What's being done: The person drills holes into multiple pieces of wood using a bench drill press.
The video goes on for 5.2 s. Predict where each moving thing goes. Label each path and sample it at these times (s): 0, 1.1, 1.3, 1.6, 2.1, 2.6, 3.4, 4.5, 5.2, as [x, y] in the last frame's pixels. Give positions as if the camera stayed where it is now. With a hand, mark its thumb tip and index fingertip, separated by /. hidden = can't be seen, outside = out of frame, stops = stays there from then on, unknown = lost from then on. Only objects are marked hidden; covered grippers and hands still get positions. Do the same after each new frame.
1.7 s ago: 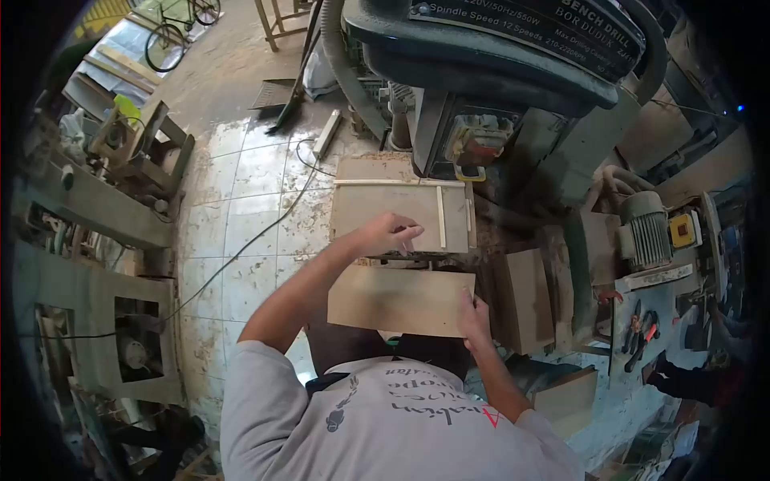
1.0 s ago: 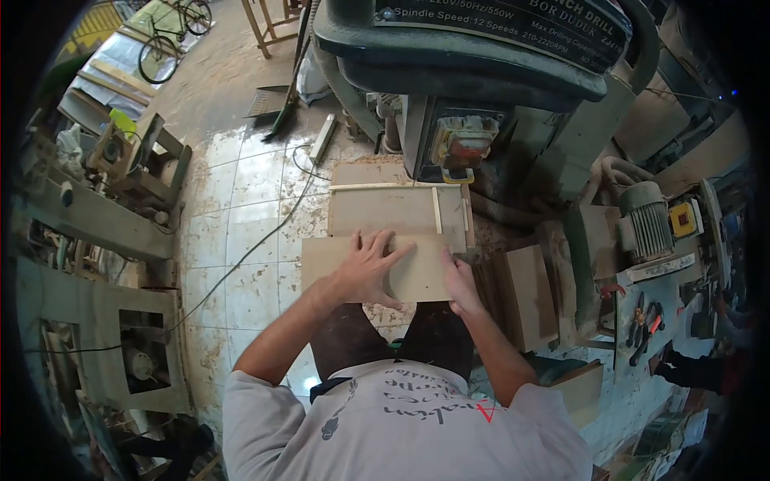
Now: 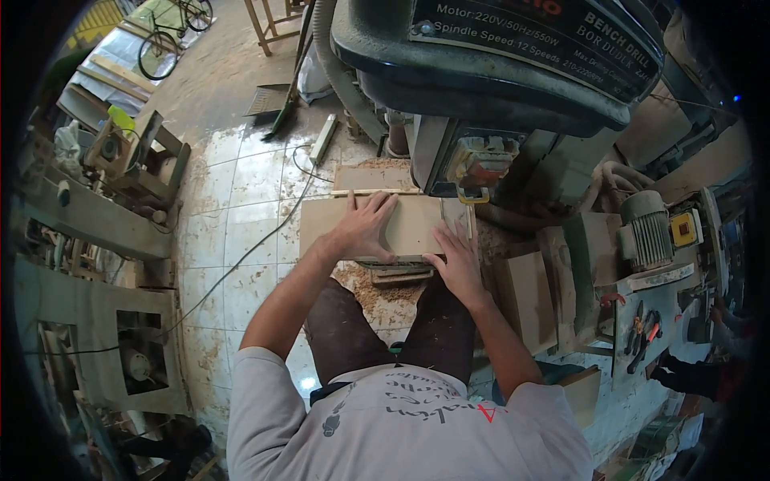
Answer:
rectangular wooden board: [372, 226] [369, 221] [368, 221] [368, 221] [367, 221] [365, 222] [366, 223] [368, 221] [366, 263]
drill press feed handle: hidden hidden hidden hidden [568, 208] [519, 210] hidden hidden hidden
left hand: [390, 261]/[391, 195] [390, 255]/[398, 191] [390, 254]/[397, 190] [391, 253]/[398, 191] [391, 252]/[398, 193] [392, 253]/[398, 191] [393, 254]/[399, 192] [392, 252]/[399, 191] [382, 299]/[393, 235]
right hand: [427, 257]/[436, 229] [553, 101]/[546, 96] [605, 43]/[596, 40] [640, 57]/[637, 56] [536, 202]/[556, 209] [509, 197]/[515, 204] [472, 132]/[477, 135] [648, 91]/[614, 83] [577, 171]/[551, 155]

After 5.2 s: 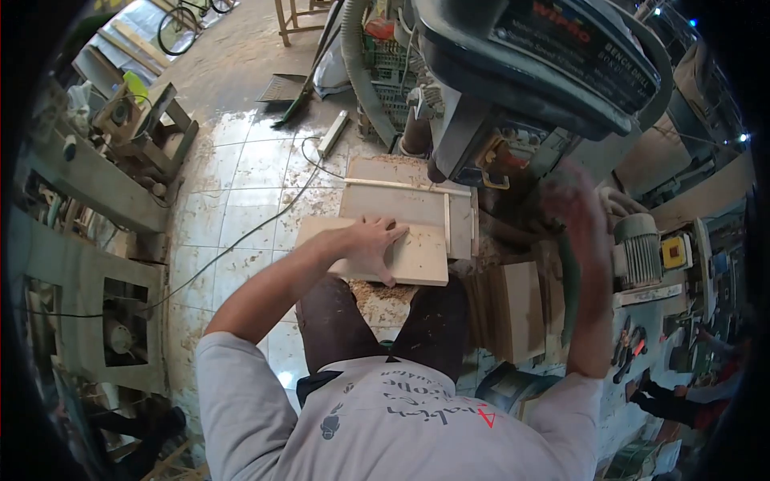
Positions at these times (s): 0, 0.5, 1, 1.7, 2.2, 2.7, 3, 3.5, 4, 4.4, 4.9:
rectangular wooden board: [373, 250] [375, 260] [449, 290] [429, 291] [448, 300] [407, 281] [403, 287] [372, 258] [373, 226] [379, 215] [379, 211]
left hand: [385, 286]/[402, 226] [391, 282]/[380, 246] [431, 247]/[434, 221] [299, 219]/[281, 205] [332, 215]/[313, 199] [387, 260]/[375, 229] [330, 217]/[348, 215] [303, 231]/[307, 229] [305, 231]/[304, 233] [318, 222]/[311, 222] [322, 211]/[322, 209]
right hand: [581, 179]/[558, 164] [380, 330]/[398, 275] [468, 354]/[474, 313] [452, 349]/[455, 309] [462, 354]/[465, 320] [445, 311]/[431, 283] [440, 313]/[426, 286] [433, 287]/[439, 256] [421, 268]/[428, 237] [430, 252]/[434, 221] [431, 246]/[436, 213]

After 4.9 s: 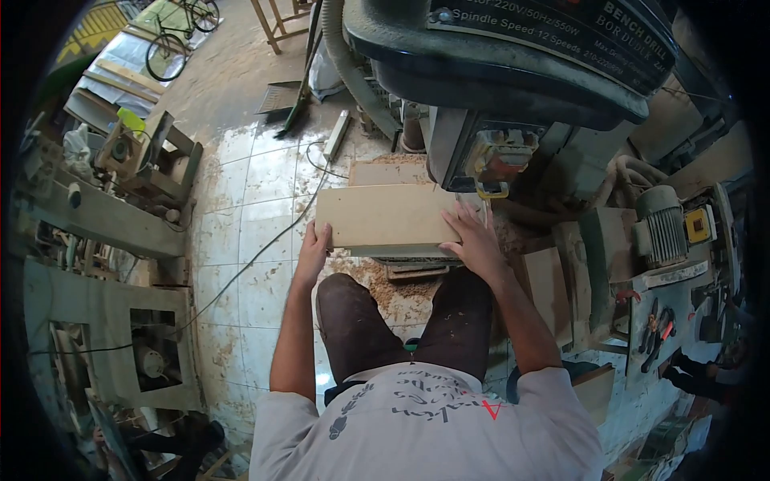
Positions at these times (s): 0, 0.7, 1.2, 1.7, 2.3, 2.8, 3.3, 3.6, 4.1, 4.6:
drill press feed handle: hidden hidden hidden hidden [626, 168] [572, 226] [535, 201] hidden hidden hidden
left hand: [327, 224]/[327, 221] [399, 253]/[392, 190] [400, 251]/[394, 193] [422, 250]/[407, 183] stops
right hand: [443, 247]/[445, 212] [444, 248]/[458, 226] [490, 224]/[489, 212] [622, 5]/outside [614, 151]/[614, 159] [545, 200]/[561, 219] [529, 186]/[533, 193] [506, 149]/[506, 155] [503, 135]/[504, 137] [502, 175]/[506, 172]

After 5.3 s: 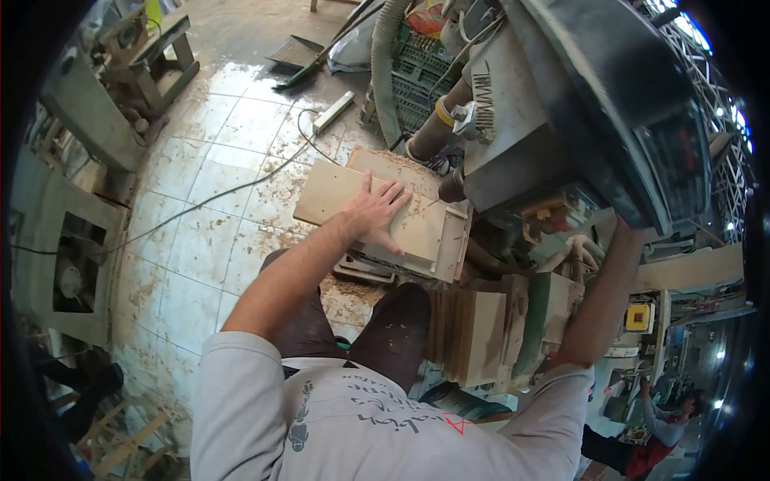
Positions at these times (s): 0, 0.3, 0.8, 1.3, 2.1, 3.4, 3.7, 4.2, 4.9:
rectangular wooden board: [371, 212] [372, 211] [350, 277] [357, 328] [361, 247] [372, 214] stops
drill press feed handle: hidden hidden hidden hidden hidden hidden hidden [646, 257] [550, 282]
left hand: [397, 256]/[408, 190] [398, 257]/[408, 189] [361, 322]/[390, 259] [399, 316]/[387, 296] [359, 282]/[401, 232] [398, 254]/[408, 193] stops
right hand: [661, 169]/[643, 150] [558, 213]/[550, 199] [421, 343]/[440, 288] [403, 321]/[404, 309] [408, 295]/[427, 273] [453, 238]/[455, 231] [623, 160]/[615, 153] [651, 200]/[645, 203] [533, 253]/[540, 269]

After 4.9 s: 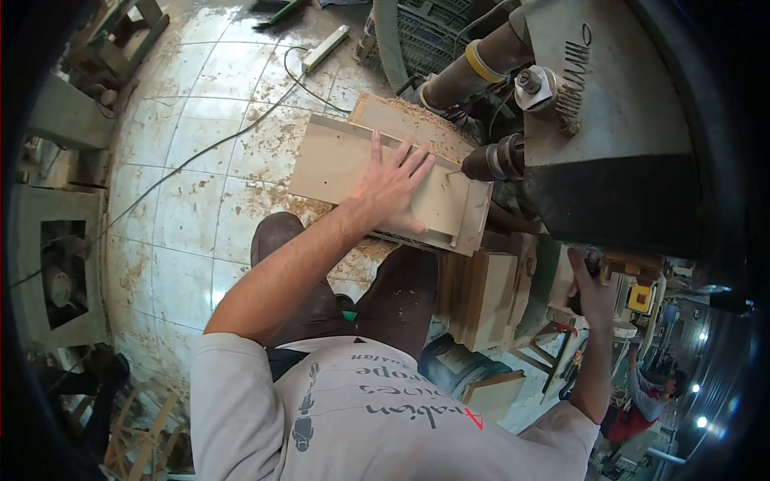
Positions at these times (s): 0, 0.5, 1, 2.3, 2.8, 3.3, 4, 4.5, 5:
rectangular wooden board: [379, 179] [374, 176] [370, 179] [376, 179] [382, 178] [369, 248] [355, 250] [364, 252] [369, 255]
drill press feed handle: [585, 284] [534, 233] hidden [566, 264] hidden hidden hidden hidden hidden
left hand: [417, 225]/[428, 156] [419, 226]/[428, 156] [420, 226]/[428, 156] [418, 229]/[428, 156] [418, 229]/[429, 154] [386, 301]/[416, 220] [269, 198]/[336, 185] [413, 265]/[420, 222] [322, 200]/[342, 184]
right hand: [573, 250]/[575, 265] [537, 211]/[541, 210] [534, 154]/[526, 156] [585, 246]/[572, 247] [703, 186]/[688, 156] [610, 278]/[598, 234] [383, 318]/[372, 287] [383, 309]/[377, 285] [386, 306]/[374, 285]

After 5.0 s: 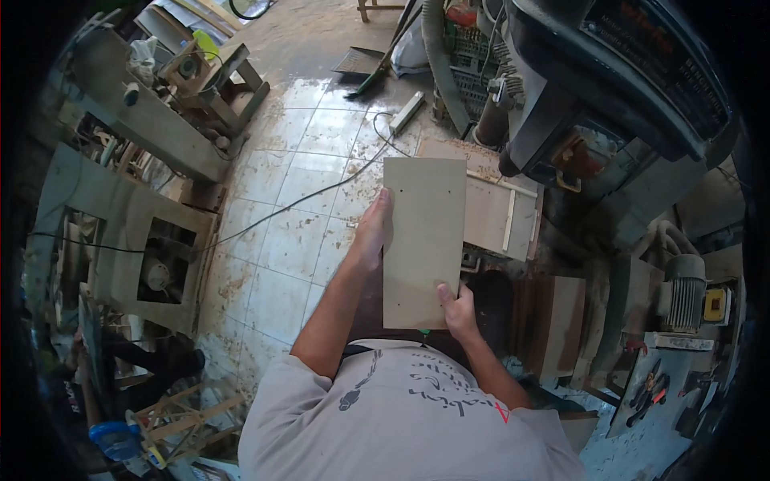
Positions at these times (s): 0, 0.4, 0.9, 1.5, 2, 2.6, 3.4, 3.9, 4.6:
rectangular wooden board: [423, 242] [421, 239] [454, 237] [462, 245] [489, 272] [614, 401] [541, 466] [541, 463] [541, 460]
left hand: [383, 189]/[403, 190] [381, 190]/[403, 188] [373, 225]/[394, 221] [371, 223]/[398, 228] [407, 244]/[413, 236] [525, 391]/[552, 371] [497, 340]/[506, 337] [496, 363]/[501, 358] [486, 376]/[494, 370]
right hand: [438, 287]/[434, 278] [444, 286]/[440, 276] [533, 243]/[528, 233] [557, 247]/[533, 238] [584, 296]/[561, 282] [615, 435]/[615, 418] [551, 479]/[549, 475] stops

